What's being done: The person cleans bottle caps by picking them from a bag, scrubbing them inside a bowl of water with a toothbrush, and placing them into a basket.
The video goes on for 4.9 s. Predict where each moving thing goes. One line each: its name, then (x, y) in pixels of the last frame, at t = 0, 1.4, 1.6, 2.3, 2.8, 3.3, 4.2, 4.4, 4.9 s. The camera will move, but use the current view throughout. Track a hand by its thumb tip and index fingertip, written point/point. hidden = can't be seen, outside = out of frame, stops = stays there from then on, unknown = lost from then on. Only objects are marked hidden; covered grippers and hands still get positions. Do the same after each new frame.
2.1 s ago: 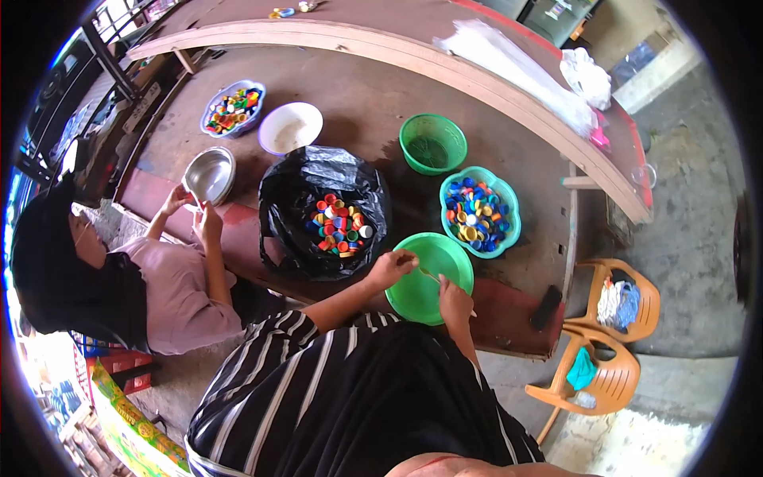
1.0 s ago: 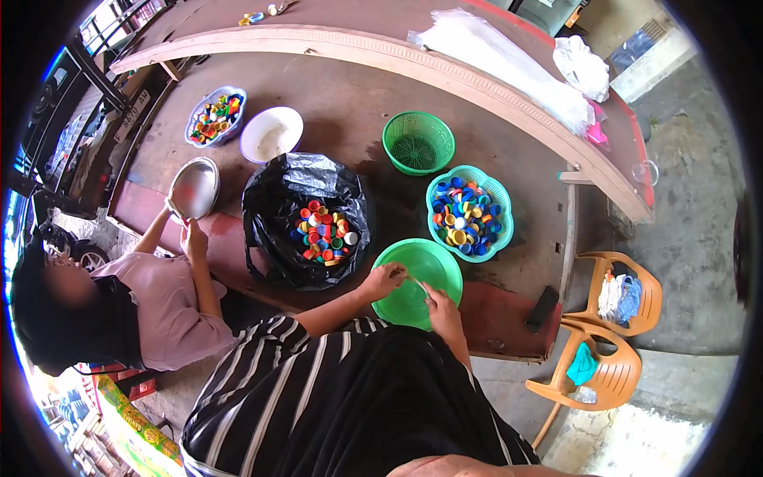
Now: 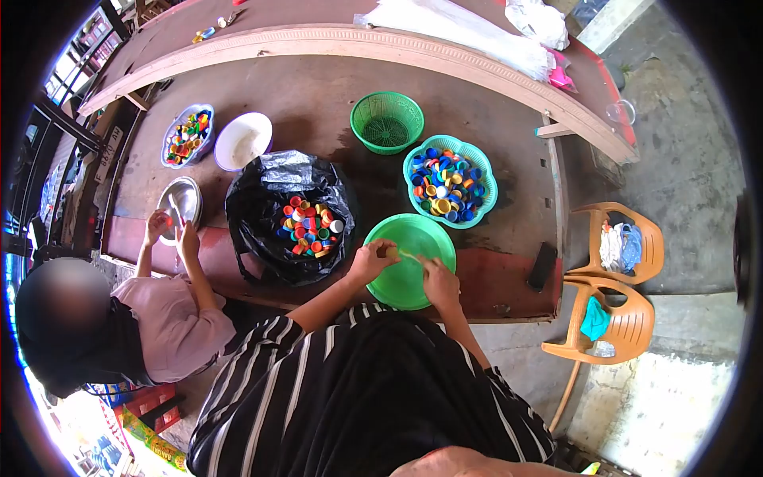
light green toothbrush: (418, 260) (430, 255) (432, 254) (411, 265) (405, 270) (399, 265) (333, 256) (369, 245) (403, 257)
yellowish bottle cap: (392, 252) (418, 221) (432, 189) (428, 191) (428, 191) (428, 191) hidden hidden hidden
white bottle cap: hidden hidden hidden hidden hidden (295, 213) (280, 229) (280, 232) (387, 251)
left hand: (397, 260)/(392, 247) (422, 226)/(423, 215) (437, 199)/(434, 180) (301, 261)/(302, 255) (297, 233)/(291, 218) (302, 214)/(294, 204) (286, 231)/(277, 224) (293, 232)/(286, 223) (390, 260)/(387, 243)
right hand: (428, 269)/(422, 257) (438, 263)/(439, 259) (440, 263)/(441, 258) (423, 272)/(422, 267) (417, 278)/(416, 272) (411, 275)/(410, 269) (344, 265)/(344, 256) (377, 261)/(379, 249) (406, 274)/(410, 265)

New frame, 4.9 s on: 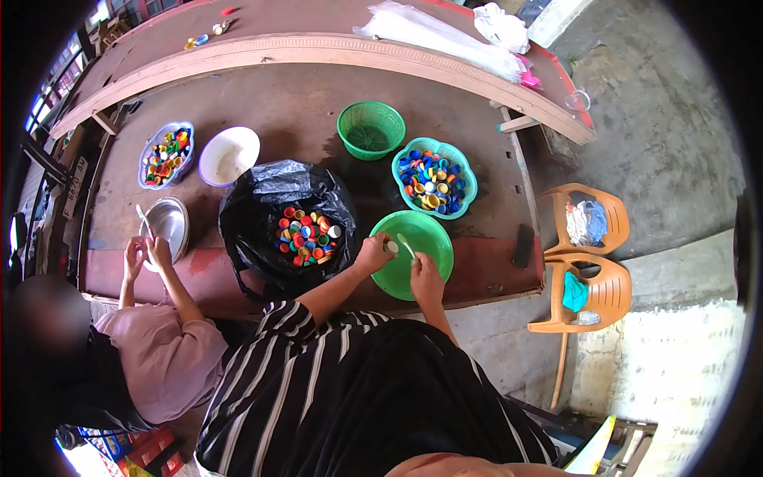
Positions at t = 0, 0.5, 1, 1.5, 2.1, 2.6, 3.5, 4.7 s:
left hand: (395, 255)/(389, 240) (398, 256)/(393, 240) (396, 253)/(393, 238) (393, 248)/(389, 243) (396, 247)/(393, 239) (398, 253)/(396, 244) (406, 244)/(400, 238) (397, 237)/(393, 234)

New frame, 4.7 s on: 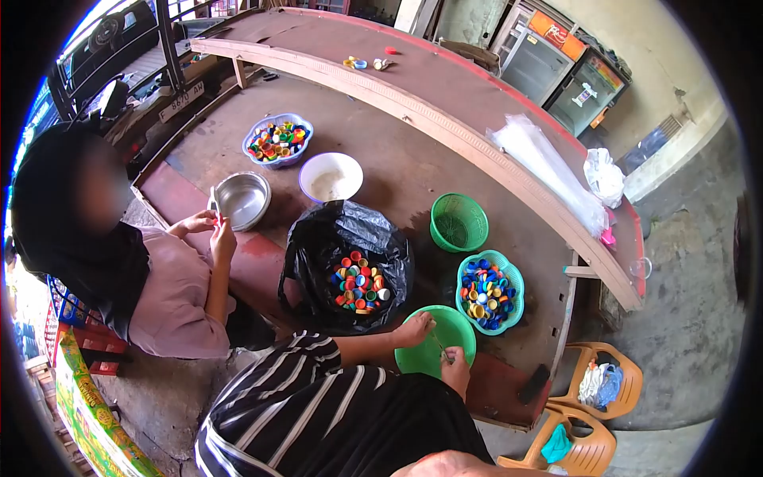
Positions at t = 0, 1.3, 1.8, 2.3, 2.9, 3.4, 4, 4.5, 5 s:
light green toothbrush: (442, 349) (442, 341) (440, 351) (451, 344) (442, 350) (467, 350) (446, 332) (423, 357) (425, 348)
white bottle cap: (430, 322) (434, 324) (430, 331) (433, 331) (427, 337) (490, 284) stops
left hand: (434, 327)/(432, 322) (434, 311)/(438, 322) (434, 339)/(434, 327) (433, 336)/(436, 326) (433, 342)/(434, 331) (485, 289)/(487, 275) (365, 291)/(366, 285) (356, 285)/(366, 275) (367, 279)/(369, 269)
right hand: (445, 357)/(446, 351) (444, 354)/(447, 349) (443, 357)/(447, 352) (453, 352)/(447, 357) (453, 358)/(448, 364) (471, 360)/(466, 364) (452, 342)/(450, 344) (429, 364)/(431, 363) (429, 360)/(433, 349)

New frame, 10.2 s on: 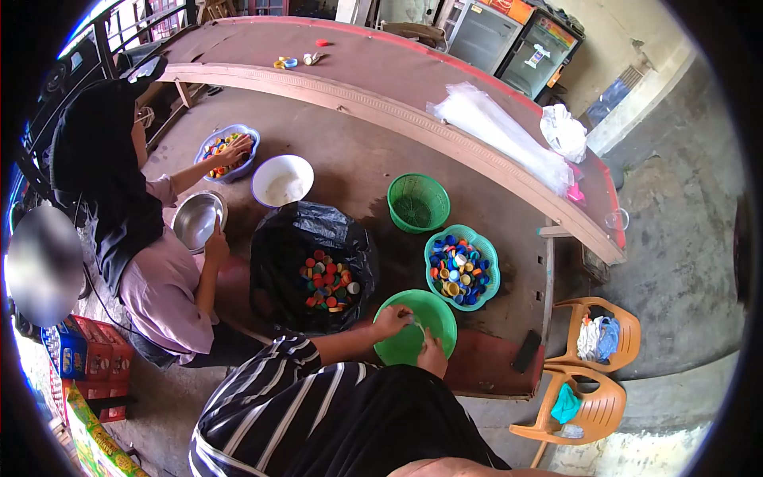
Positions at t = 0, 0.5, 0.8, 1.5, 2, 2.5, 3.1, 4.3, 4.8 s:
left hand: (410, 319)/(409, 314) (410, 321)/(407, 316) (409, 321)/(408, 316) (409, 320)/(409, 314) (412, 326)/(410, 314) (405, 302)/(407, 306) (410, 307)/(412, 316) (423, 283)/(426, 265) (280, 253)/(272, 237)
right hand: (425, 345)/(428, 328) (424, 348)/(427, 332) (422, 349)/(426, 331) (427, 344)/(430, 332) (428, 331)/(429, 334) (423, 339)/(427, 321) (421, 347)/(427, 328) (440, 341)/(442, 328) (419, 334)/(419, 324)

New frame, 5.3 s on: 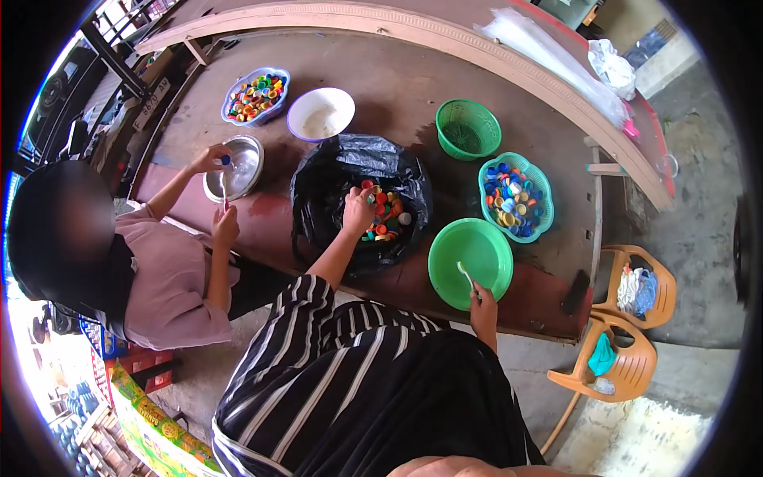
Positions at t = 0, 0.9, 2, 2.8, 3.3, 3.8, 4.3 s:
light green toothbrush: (469, 279) (468, 277) (475, 267) (477, 261) (479, 271) stops
cream bottle cap: hidden (391, 211) (457, 256) stops
left hand: (374, 206)/(373, 190) (397, 218)/(393, 206) (459, 263)/(456, 247) (455, 248)/(456, 248) (458, 247)/(458, 252) (455, 246)/(454, 246) (457, 257)/(455, 248)
right hand: (473, 292)/(474, 282) (475, 293)/(477, 277) (482, 284)/(479, 263) (484, 273)/(481, 256) (483, 283)/(480, 268) (489, 274)/(483, 261) (488, 272)/(481, 264)

